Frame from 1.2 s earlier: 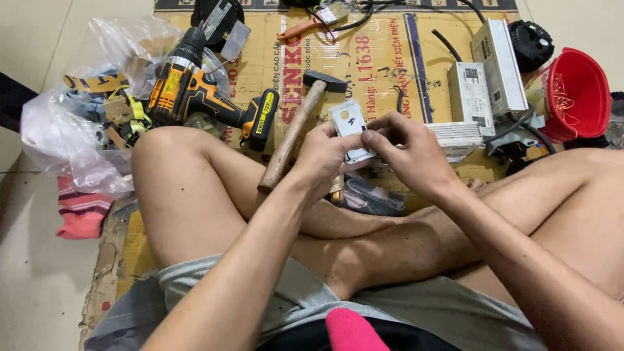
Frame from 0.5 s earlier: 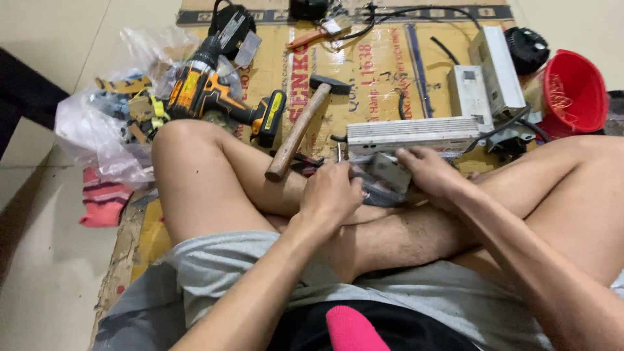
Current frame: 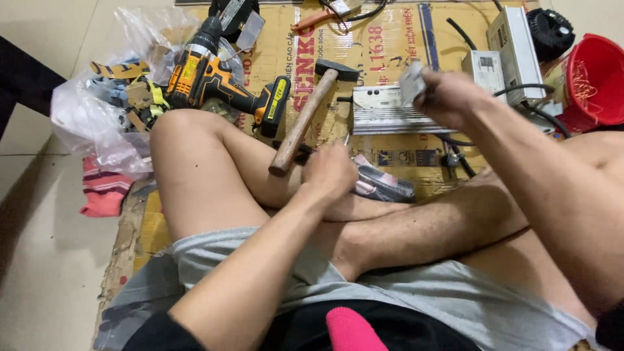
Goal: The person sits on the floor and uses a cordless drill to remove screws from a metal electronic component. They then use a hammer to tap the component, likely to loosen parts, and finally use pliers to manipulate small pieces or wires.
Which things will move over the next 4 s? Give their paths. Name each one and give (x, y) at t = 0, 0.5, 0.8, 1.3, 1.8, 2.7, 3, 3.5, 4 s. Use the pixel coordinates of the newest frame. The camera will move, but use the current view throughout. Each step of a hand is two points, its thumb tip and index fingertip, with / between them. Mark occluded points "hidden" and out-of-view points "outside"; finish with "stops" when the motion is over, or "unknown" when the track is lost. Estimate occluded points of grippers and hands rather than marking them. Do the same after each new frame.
small silver metal component: (412, 84) (378, 159) (377, 157) (375, 154) (375, 155) (385, 161) (398, 165) stops
small screwdriver: (345, 143) (353, 165) (381, 176) (384, 174) (385, 172) (354, 175) (382, 183) (392, 181) (394, 178)
left hand: (351, 166)/(345, 162) (360, 176)/(355, 181) (380, 180)/(376, 180) (384, 176)/(381, 174) (385, 176)/(383, 174) (357, 183)/(359, 171) (380, 191)/(384, 182) (393, 190)/(395, 183) (391, 184)/(389, 186)
right hand: (424, 67)/(415, 77) (380, 157)/(396, 154) (380, 169)/(389, 158) (379, 168)/(391, 157) (381, 169)/(391, 158) (394, 184)/(390, 153) (396, 187)/(415, 153) (394, 187)/(413, 151) (398, 185)/(412, 147)

